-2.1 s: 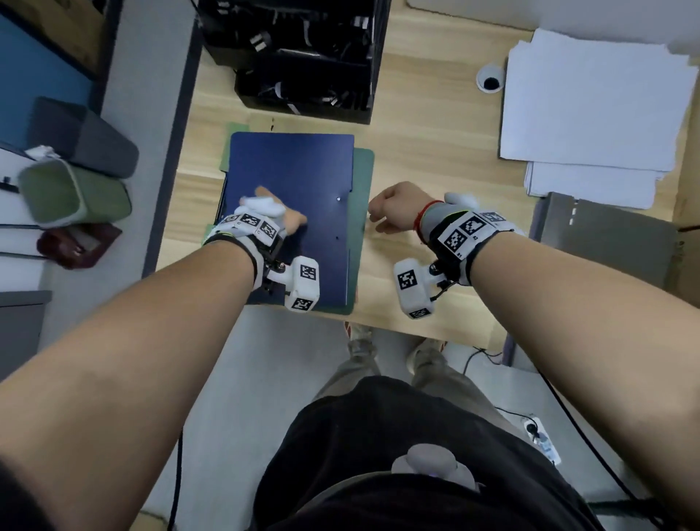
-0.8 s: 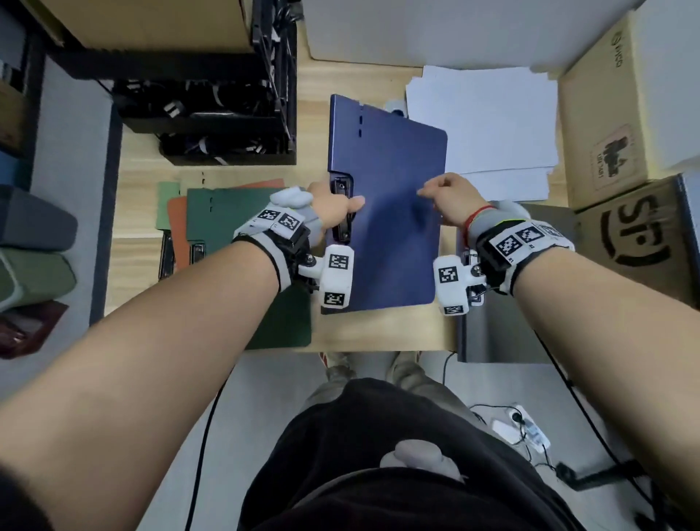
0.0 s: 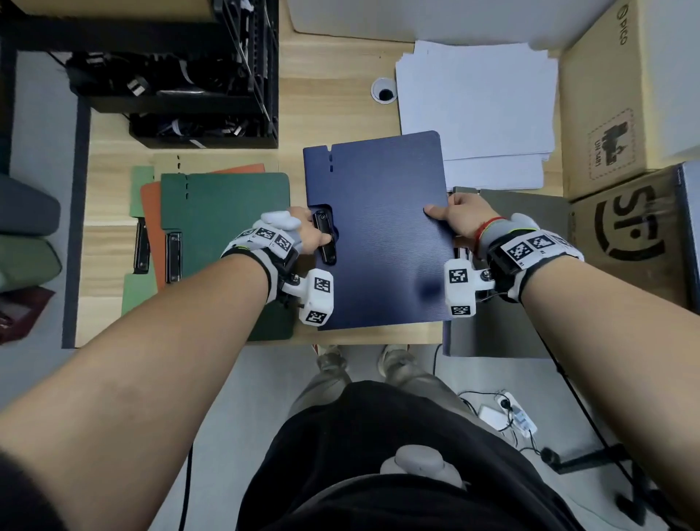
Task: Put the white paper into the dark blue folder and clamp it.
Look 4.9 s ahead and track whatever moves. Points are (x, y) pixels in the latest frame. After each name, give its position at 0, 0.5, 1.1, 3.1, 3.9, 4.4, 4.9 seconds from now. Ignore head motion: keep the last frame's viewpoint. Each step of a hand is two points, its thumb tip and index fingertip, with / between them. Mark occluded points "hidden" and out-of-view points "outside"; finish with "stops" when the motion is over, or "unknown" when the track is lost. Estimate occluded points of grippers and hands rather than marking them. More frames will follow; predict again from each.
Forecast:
dark blue folder: (378, 231) (379, 233) (292, 231) (339, 253) stops
bunch of white paper: (478, 101) (478, 101) (478, 101) (486, 92) (400, 109) (397, 153) (401, 157)
left hand: (330, 239)/(318, 233) (331, 222)/(309, 228) (219, 175)/(210, 152) (412, 178)/(419, 161) (348, 131)/(332, 113) (346, 159)/(337, 137) (350, 163)/(343, 160)
right hand: (423, 208)/(435, 213) (412, 205)/(430, 207) (300, 196)/(301, 208) (473, 142)/(482, 147) (449, 139)/(442, 136) (424, 170)/(431, 155) (424, 174)/(431, 158)

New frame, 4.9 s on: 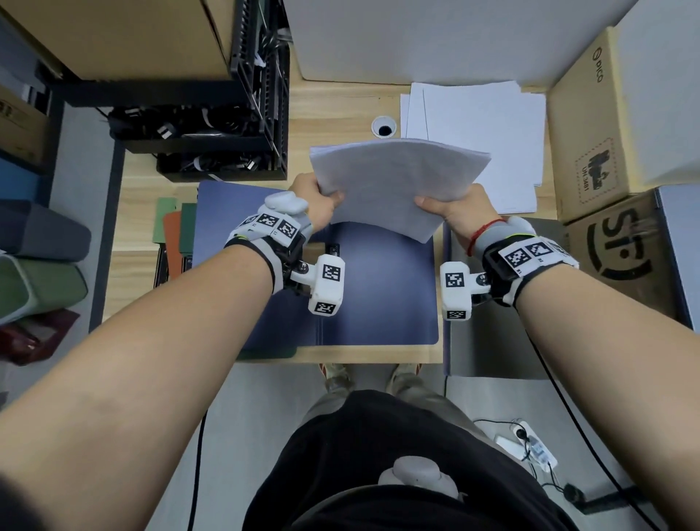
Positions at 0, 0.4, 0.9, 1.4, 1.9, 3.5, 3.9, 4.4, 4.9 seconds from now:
dark blue folder: (345, 274) (345, 274) (345, 274) (345, 274) (345, 274) (345, 274) (345, 274) (345, 274) (277, 262)
bunch of white paper: (392, 186) (395, 187) (393, 248) (392, 266) (391, 265) (380, 259) stops
left hand: (347, 192)/(342, 190) (347, 202)/(342, 205) (341, 255)/(337, 258) (343, 271)/(322, 271) (342, 267)/(326, 271) (339, 264)/(328, 260) (341, 267)/(327, 258) (279, 247)/(240, 227) (232, 210)/(207, 232)
right hand: (414, 201)/(421, 187) (421, 213)/(423, 204) (423, 245)/(431, 248) (422, 265)/(430, 271) (417, 265)/(430, 273) (406, 260)/(420, 264) (407, 239)/(430, 213) (344, 253)/(351, 240) (328, 260)/(345, 260)

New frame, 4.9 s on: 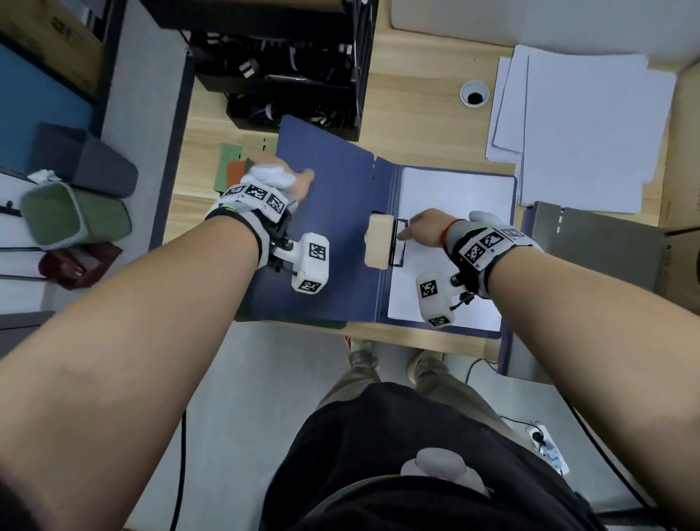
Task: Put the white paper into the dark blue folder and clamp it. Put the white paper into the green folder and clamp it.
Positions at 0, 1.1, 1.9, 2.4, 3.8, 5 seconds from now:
dark blue folder: (355, 230) (460, 249) (572, 281) (597, 298) (598, 282) (598, 282)
dark green folder: (252, 181) (252, 181) (252, 181) (252, 181) (301, 236) (441, 243)
left hand: (309, 165)/(280, 186) (445, 217)/(401, 227) (522, 224)/(524, 233) (549, 267)/(548, 257) (277, 240)/(256, 240) (407, 244)/(378, 246)
right hand: (396, 234)/(411, 237) (483, 235)/(492, 234) (620, 244)/(626, 231) (614, 262)/(645, 242) (350, 232)/(356, 236) (498, 201)/(496, 214)

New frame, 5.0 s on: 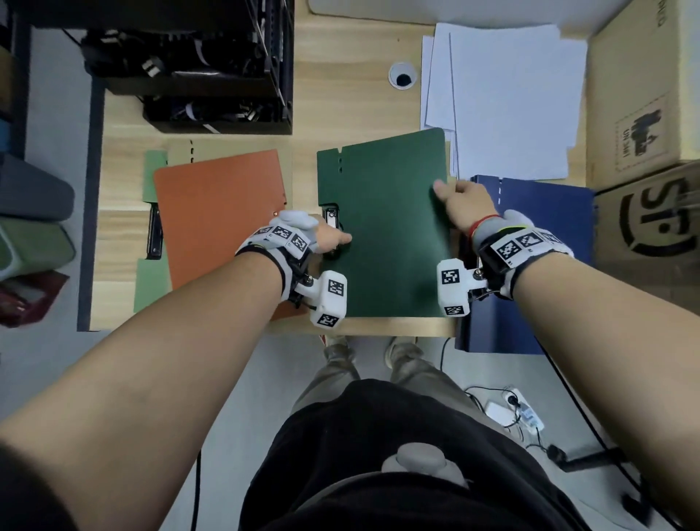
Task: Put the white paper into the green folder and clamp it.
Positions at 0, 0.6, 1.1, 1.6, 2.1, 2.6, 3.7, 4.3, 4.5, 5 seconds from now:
dark green folder: (386, 230) (325, 236) (313, 237) (323, 247) stops
bunch of white paper: (509, 104) (509, 104) (509, 104) (509, 104) (513, 87) (514, 89) (356, 16) (404, 104) (399, 119) (398, 123)
left hand: (351, 235)/(324, 240) (267, 150)/(266, 139) (261, 223)/(255, 202) (361, 184)/(364, 189) (386, 193)/(391, 171) (379, 203)/(390, 170) (425, 35)/(401, 77) (367, 115)/(354, 109) (362, 121)/(344, 114) (355, 134)/(334, 128)
right hand: (434, 181)/(435, 194) (325, 146)/(316, 180) (362, 226)/(378, 231) (466, 151)/(478, 151) (458, 122)/(484, 116) (474, 127)/(476, 122) (403, 112)/(399, 120) (439, 124)/(450, 104) (447, 130)/(450, 108) (437, 148)/(438, 128)

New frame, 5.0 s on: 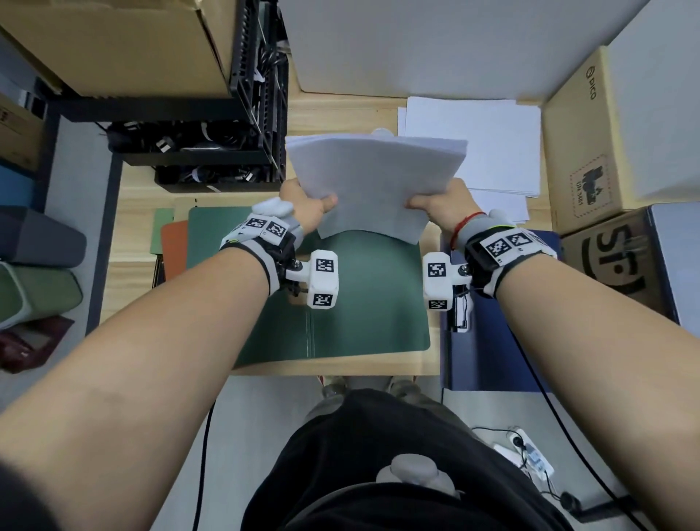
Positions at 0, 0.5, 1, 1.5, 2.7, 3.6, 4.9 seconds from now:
bunch of white paper: (374, 183) (373, 189) (367, 251) (376, 273) (370, 272) (365, 271) (363, 276)
left hand: (335, 195)/(318, 189) (327, 200)/(326, 196) (329, 250)/(328, 244) (320, 279)/(311, 276) (322, 280)/(318, 274) (329, 273)/(318, 272) (260, 280)/(216, 261)
right hand: (405, 205)/(405, 189) (399, 198)/(410, 202) (394, 243)/(412, 249) (403, 267)/(412, 270) (393, 268)/(408, 272) (392, 269)/(402, 272) (323, 258)/(326, 244)

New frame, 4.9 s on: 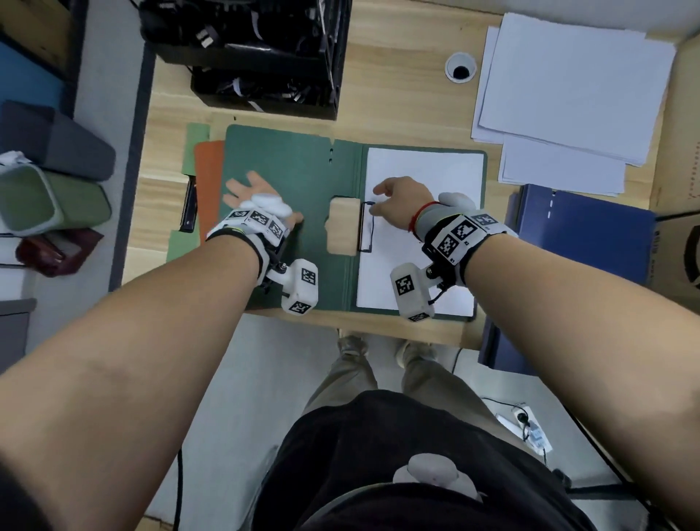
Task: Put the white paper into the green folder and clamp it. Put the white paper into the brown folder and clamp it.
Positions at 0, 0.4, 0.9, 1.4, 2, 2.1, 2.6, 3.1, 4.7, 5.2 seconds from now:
dark green folder: (323, 219) (300, 221) (325, 224) (432, 232) (431, 220) (440, 208) (566, 266) (582, 289) (576, 244) (576, 244)
brown folder: (209, 184) (209, 184) (209, 184) (209, 184) (209, 184) (209, 184) (209, 184) (209, 184) (261, 217) (334, 186)
left hand: (301, 220)/(255, 191) (271, 203)/(202, 178) (347, 49)/(328, 139) (391, 195)/(367, 204) (412, 149)/(382, 199) (425, 133)/(387, 187) (532, 228)/(520, 230) (547, 265)/(542, 261) unknown
right hand: (375, 204)/(378, 189) (366, 222)/(375, 221) (375, 157)/(375, 175) (464, 209)/(467, 212) (462, 217)/(468, 221) (473, 199)/(479, 202) (612, 251)/(620, 244) (598, 261)/(628, 253) (310, 226)/(321, 234) (360, 150)/(357, 174)

